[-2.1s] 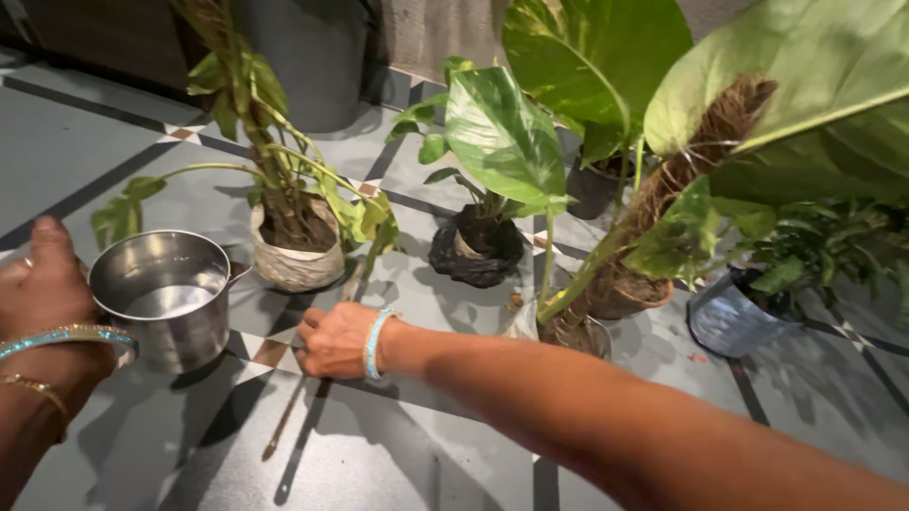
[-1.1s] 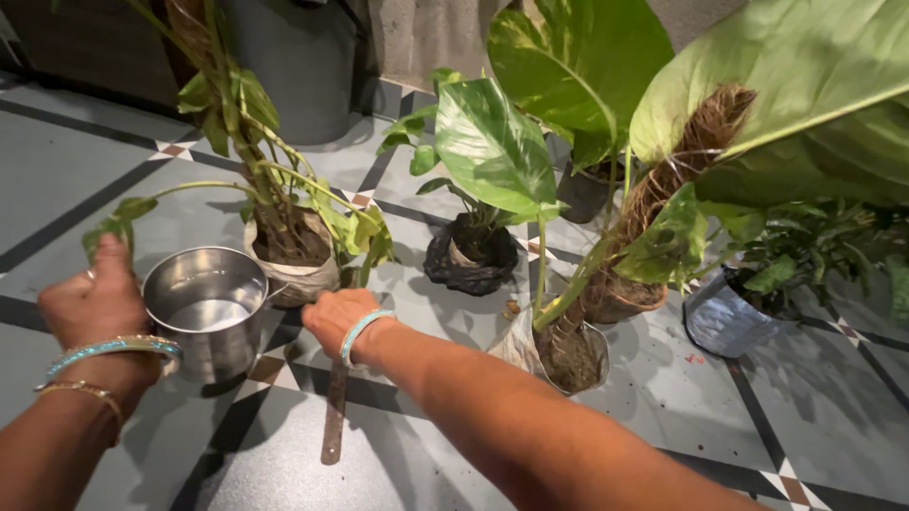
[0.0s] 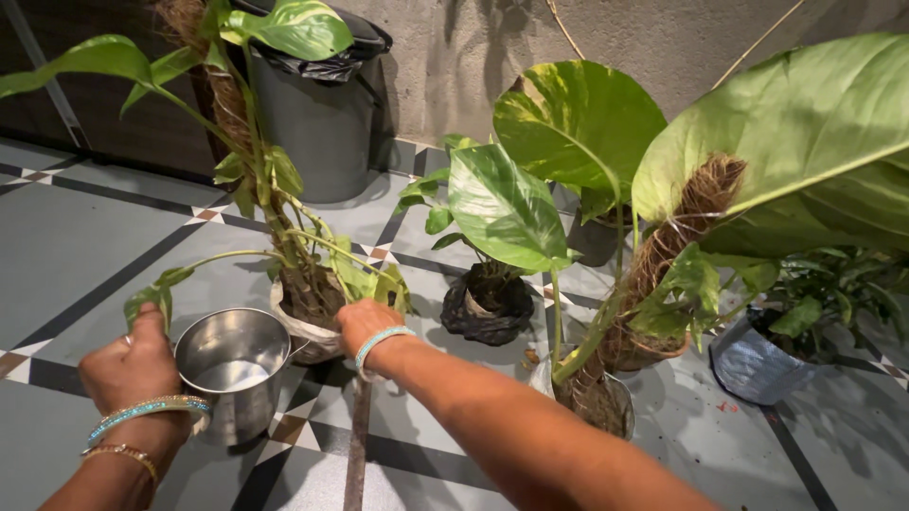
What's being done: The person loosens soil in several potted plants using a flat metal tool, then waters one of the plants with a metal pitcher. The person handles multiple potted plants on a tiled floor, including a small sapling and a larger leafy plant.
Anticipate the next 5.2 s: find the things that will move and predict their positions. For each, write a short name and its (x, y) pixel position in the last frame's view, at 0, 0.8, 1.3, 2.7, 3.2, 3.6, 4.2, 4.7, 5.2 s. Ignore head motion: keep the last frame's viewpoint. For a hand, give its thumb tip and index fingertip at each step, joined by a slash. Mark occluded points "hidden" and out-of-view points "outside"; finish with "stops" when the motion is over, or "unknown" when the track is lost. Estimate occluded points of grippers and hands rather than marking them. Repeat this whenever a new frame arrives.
steel pitcher: (234, 372) (223, 372) (230, 361) (244, 321) (242, 319) (247, 310) (244, 315) (243, 314) (237, 312)
pothos with moss pole in white bag: (307, 284) (308, 297) stops
left hand: (151, 302)/(170, 354) (139, 302)/(156, 348) (150, 286)/(167, 327) (160, 265)/(169, 292) (160, 252)/(174, 280) (161, 243)/(170, 278) (165, 242)/(170, 263) stops
right hand: (346, 335)/(344, 332) (325, 321)/(322, 299) (341, 309)/(328, 292) (336, 304)/(333, 292) (333, 308)/(331, 295) (333, 300)/(330, 286) (334, 306)/(335, 289) stops

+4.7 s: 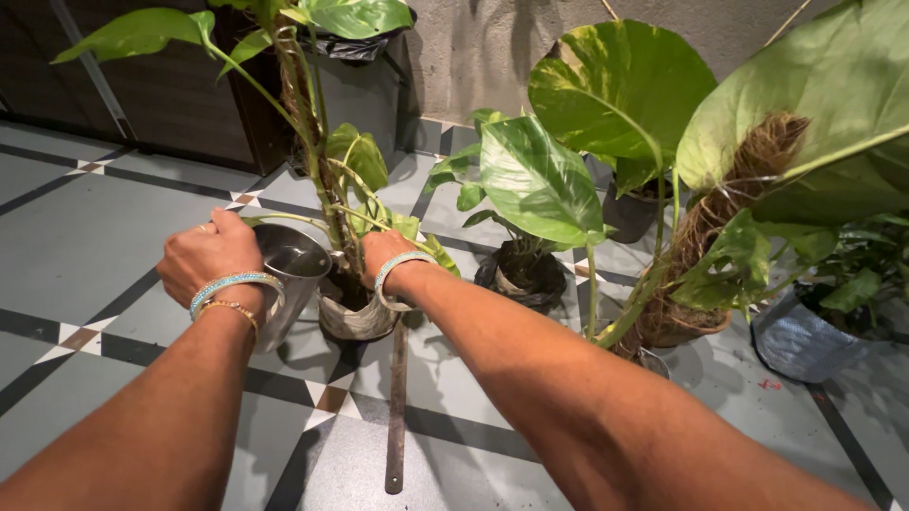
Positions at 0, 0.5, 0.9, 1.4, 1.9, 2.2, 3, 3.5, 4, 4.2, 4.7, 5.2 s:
steel pitcher: (288, 281) (284, 278) (282, 271) (280, 263) (296, 240) (296, 237) (296, 242) (293, 244) (297, 242) (295, 250) (288, 262) (272, 303)
left hand: (218, 212)/(222, 230) (216, 216)/(221, 236) (219, 212)/(217, 230) (217, 205)/(218, 220) (227, 184)/(230, 201) (227, 178)/(229, 197) (221, 192)/(226, 204) (218, 192)/(221, 207) (220, 187)/(226, 200) (220, 196)/(221, 211) (220, 217)/(226, 233) (208, 263)/(211, 287)
right hand: (372, 275)/(375, 261) (373, 273)/(373, 262) (373, 275)/(374, 262) (373, 274)/(375, 258) (376, 262)/(377, 247) (378, 261)/(381, 247) (376, 257)/(377, 243) (376, 258)/(378, 242) (375, 257)/(377, 242) (373, 256)/(374, 242) (373, 257)/(373, 245) (362, 266)/(362, 252)

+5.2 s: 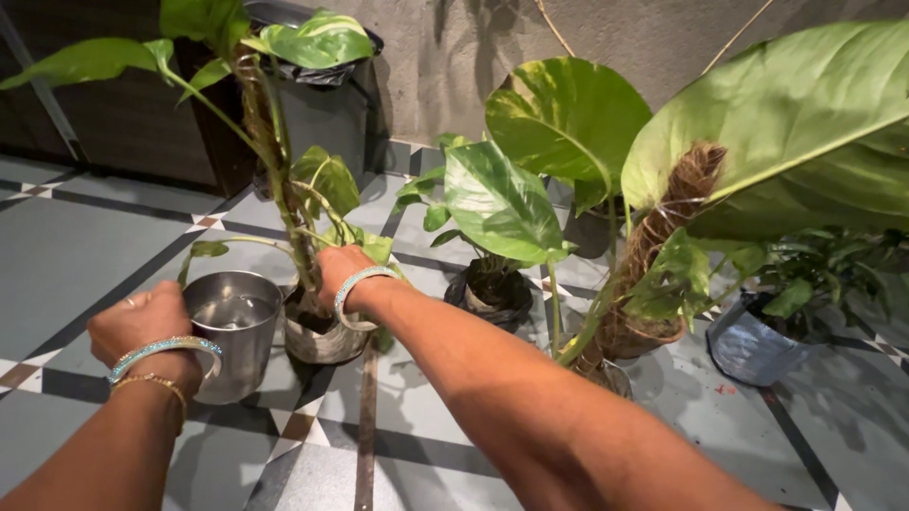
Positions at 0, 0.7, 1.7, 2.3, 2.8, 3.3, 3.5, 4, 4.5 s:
steel pitcher: (232, 334) (222, 367) (181, 429) (173, 438) stops
left hand: (166, 294)/(168, 318) (162, 300)/(177, 316) (124, 374)/(148, 394) (120, 394)/(129, 425) (91, 347)/(104, 397) (183, 269)/(184, 300) (214, 267)/(216, 288) (274, 295)/(275, 312) (308, 320)/(292, 323)
right hand: (329, 291)/(329, 277) (306, 317)/(299, 308) (256, 356)/(245, 370) (243, 368)/(230, 378) (236, 364)/(236, 377) (272, 334)/(266, 344) (292, 329)/(285, 340) (341, 318)/(346, 318) (346, 325)/(362, 316)

